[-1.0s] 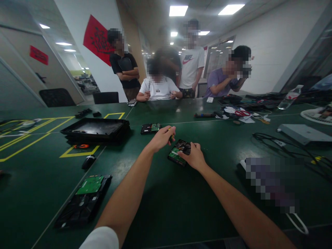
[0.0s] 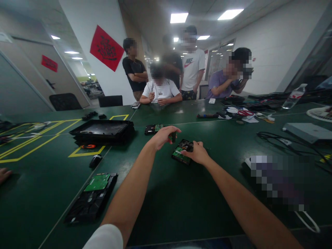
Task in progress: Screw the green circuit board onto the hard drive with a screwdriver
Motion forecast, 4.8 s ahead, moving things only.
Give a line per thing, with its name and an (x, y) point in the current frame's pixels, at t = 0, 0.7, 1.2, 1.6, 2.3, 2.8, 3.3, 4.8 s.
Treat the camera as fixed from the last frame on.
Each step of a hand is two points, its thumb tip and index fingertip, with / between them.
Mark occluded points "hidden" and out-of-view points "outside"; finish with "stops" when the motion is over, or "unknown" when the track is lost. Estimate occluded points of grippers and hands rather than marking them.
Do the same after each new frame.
right hand: (182, 151)/(191, 144) (183, 150)/(191, 141) (183, 150)/(190, 143) (183, 150)/(189, 143) (182, 151)/(189, 142) (181, 152)/(193, 140) (181, 155)/(182, 141) (182, 153)/(186, 148)

